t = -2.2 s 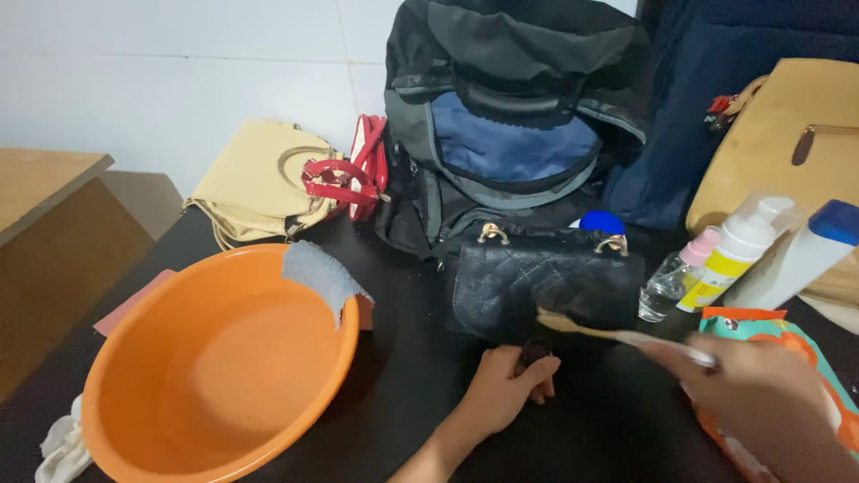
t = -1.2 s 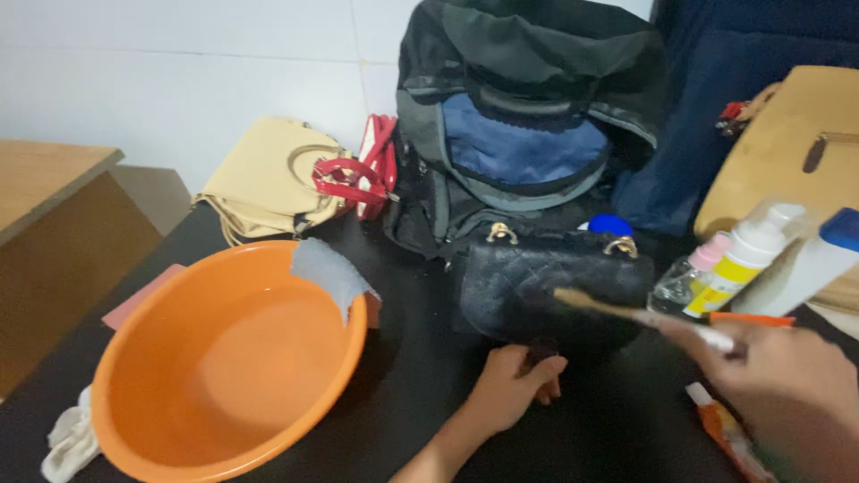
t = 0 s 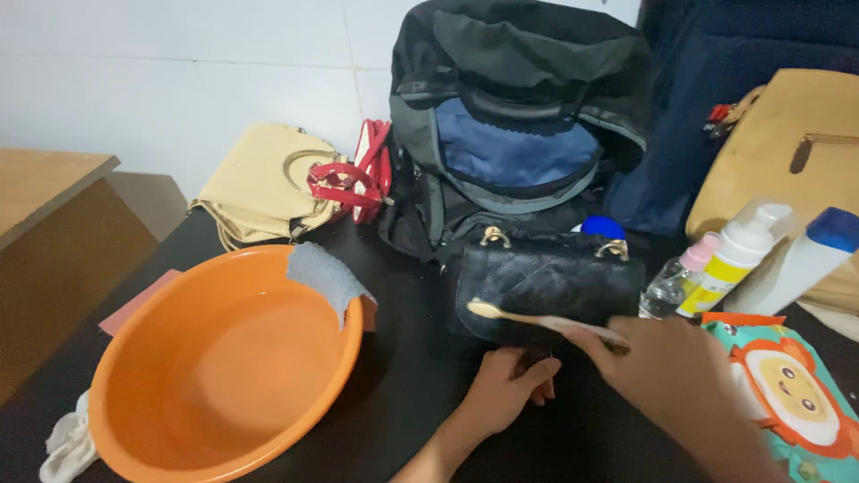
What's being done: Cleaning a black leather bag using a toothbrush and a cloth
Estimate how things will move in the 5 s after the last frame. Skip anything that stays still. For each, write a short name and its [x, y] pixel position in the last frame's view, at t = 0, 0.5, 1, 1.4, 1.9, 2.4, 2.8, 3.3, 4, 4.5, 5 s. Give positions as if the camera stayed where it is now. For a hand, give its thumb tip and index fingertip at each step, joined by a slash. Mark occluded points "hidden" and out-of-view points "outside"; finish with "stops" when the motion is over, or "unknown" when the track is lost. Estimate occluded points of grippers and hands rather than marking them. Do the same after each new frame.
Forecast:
white and tan toothbrush: [553, 323] [568, 329] [602, 336] [612, 347] [655, 339] [642, 319] [618, 319] [600, 316] [539, 304] [540, 314] [548, 337]
right hand: [569, 333]/[618, 358] [588, 346]/[648, 372] [631, 353]/[683, 379] [638, 363]/[701, 395] [682, 367]/[675, 353] [695, 371]/[659, 324] [640, 349]/[691, 384] [615, 334]/[666, 388] [556, 318]/[587, 368] [559, 330]/[598, 379] [568, 355]/[609, 388]

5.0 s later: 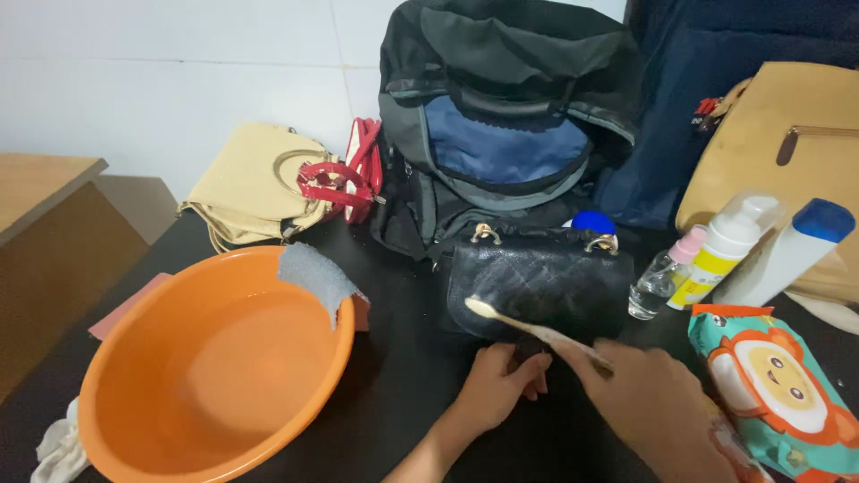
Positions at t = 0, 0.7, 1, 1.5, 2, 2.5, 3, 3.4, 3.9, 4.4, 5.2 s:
white and tan toothbrush: [540, 331] [627, 331] [567, 345] [620, 350] [633, 360] [635, 364] [643, 367] [651, 367] [673, 357] [671, 288] [634, 333]
right hand: [560, 349]/[601, 380] [650, 364]/[703, 380] [586, 366]/[630, 396] [638, 373]/[689, 410] [658, 380]/[705, 421] [677, 411]/[646, 366] [666, 390]/[704, 430] [681, 406]/[667, 378] [724, 397]/[689, 365] [697, 298]/[709, 332] [688, 371]/[652, 341]

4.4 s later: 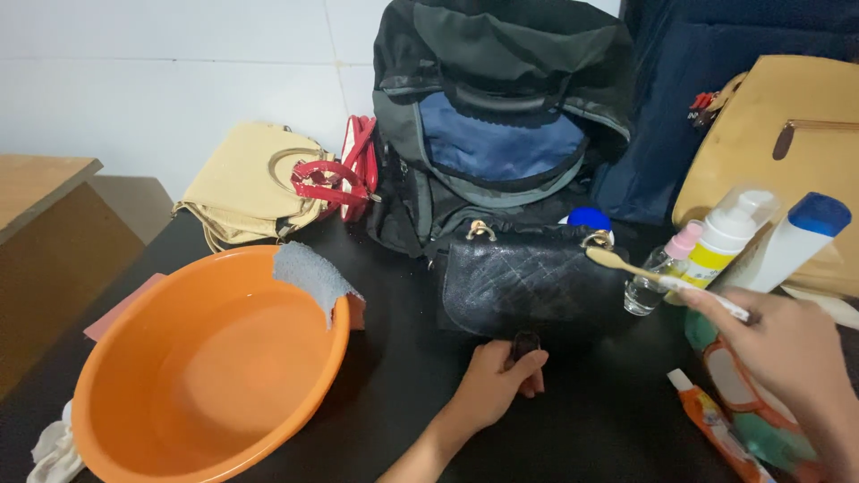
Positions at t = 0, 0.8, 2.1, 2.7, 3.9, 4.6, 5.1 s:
white and tan toothbrush: [667, 282] [631, 328] [632, 269] [614, 270] [571, 328] [552, 268] [538, 268]
right hand: [693, 292]/[705, 326] [685, 364]/[649, 335] [661, 286]/[709, 327] [638, 283]/[682, 325] [602, 350]/[654, 360] [576, 284]/[630, 307] [562, 286]/[623, 306]

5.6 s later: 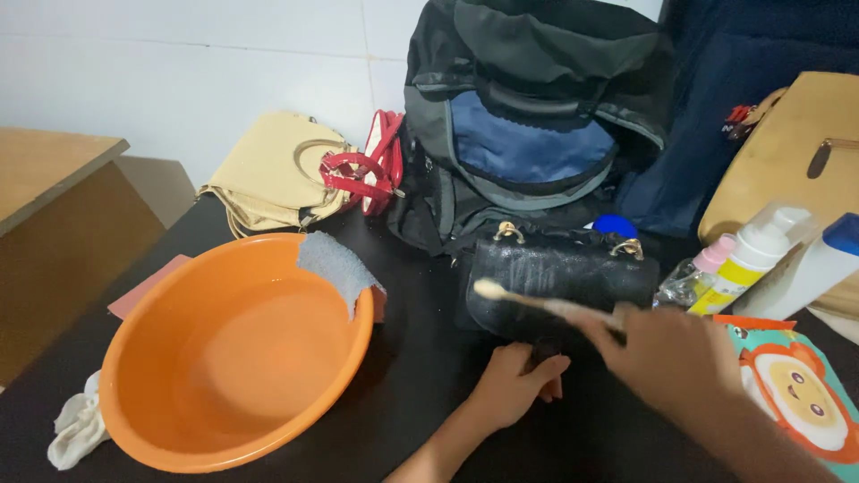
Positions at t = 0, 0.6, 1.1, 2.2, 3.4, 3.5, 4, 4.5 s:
white and tan toothbrush: [553, 307] [632, 348] [702, 351] [564, 277] [554, 337] [557, 340] [622, 354] [714, 360]
right hand: [576, 324]/[628, 342] [706, 390]/[654, 353] [765, 398]/[726, 356] [609, 322]/[621, 316] [617, 376]/[609, 348] [623, 379]/[614, 349] [686, 390]/[682, 371] [758, 414]/[758, 379]

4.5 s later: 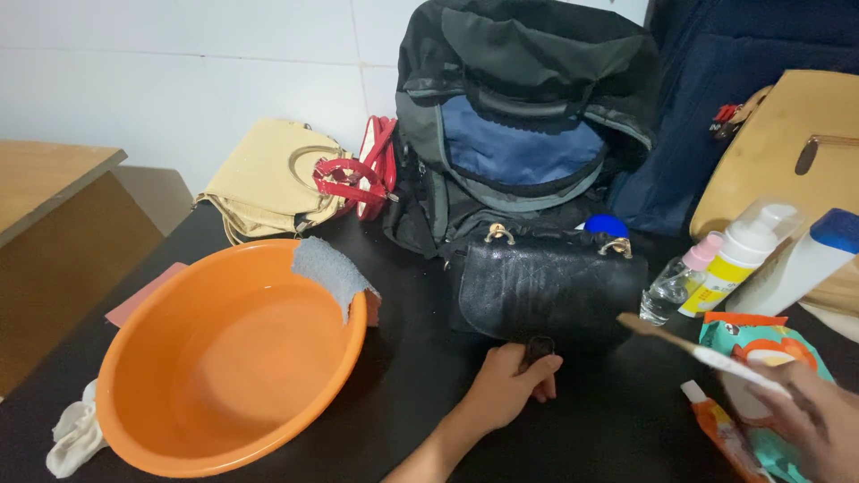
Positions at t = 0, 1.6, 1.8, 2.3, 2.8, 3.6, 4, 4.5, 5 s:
white and tan toothbrush: [705, 354] [410, 340] [336, 329] [331, 357] [317, 373] [325, 360] [326, 359] [362, 340] [373, 356]
left hand: [558, 357]/[551, 392] [510, 392]/[496, 375] [572, 383]/[556, 404] [563, 357]/[554, 399] [561, 357]/[555, 393] [562, 356]/[554, 394] [563, 356]/[556, 391] [556, 356]/[548, 386] [512, 346]/[528, 352]
right hand: [748, 407]/[748, 372] [498, 381]/[481, 360] [396, 343]/[383, 337] [336, 357]/[350, 356] [324, 382]/[345, 386] [328, 371]/[348, 380] [332, 367]/[351, 375] [384, 360]/[391, 354] [426, 397]/[425, 368]

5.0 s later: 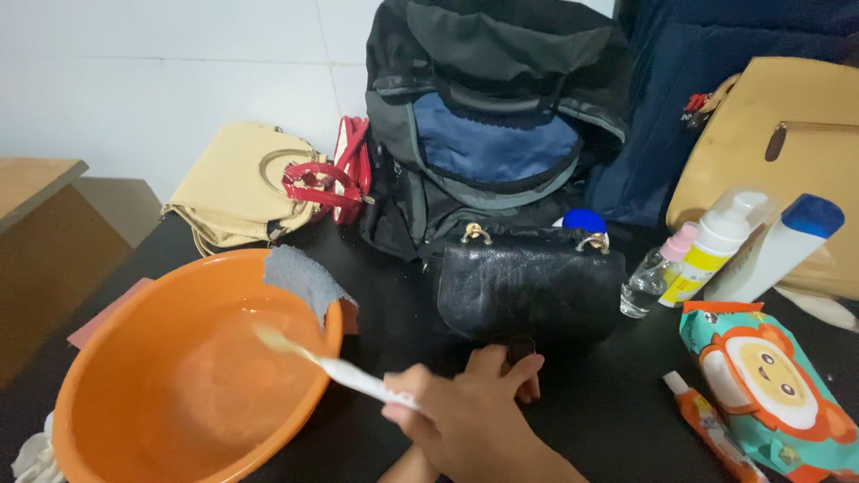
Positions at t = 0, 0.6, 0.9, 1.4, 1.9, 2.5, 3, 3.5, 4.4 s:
white and tan toothbrush: [342, 372] [393, 342] [610, 358] [634, 401] [651, 385] [622, 365] [617, 371] [668, 363] [600, 362]
left hand: [489, 349]/[506, 354] [462, 404]/[474, 401] [548, 383]/[538, 411] [543, 376]/[536, 417] [540, 374]/[531, 407] [539, 371]/[532, 415] stops
right hand: [398, 411]/[397, 380] [458, 402]/[454, 374] [666, 410]/[649, 387] [680, 457]/[669, 419] [675, 416]/[672, 400] [663, 393]/[670, 371] [657, 400]/[663, 381] [699, 397]/[702, 391] [655, 412]/[621, 357]

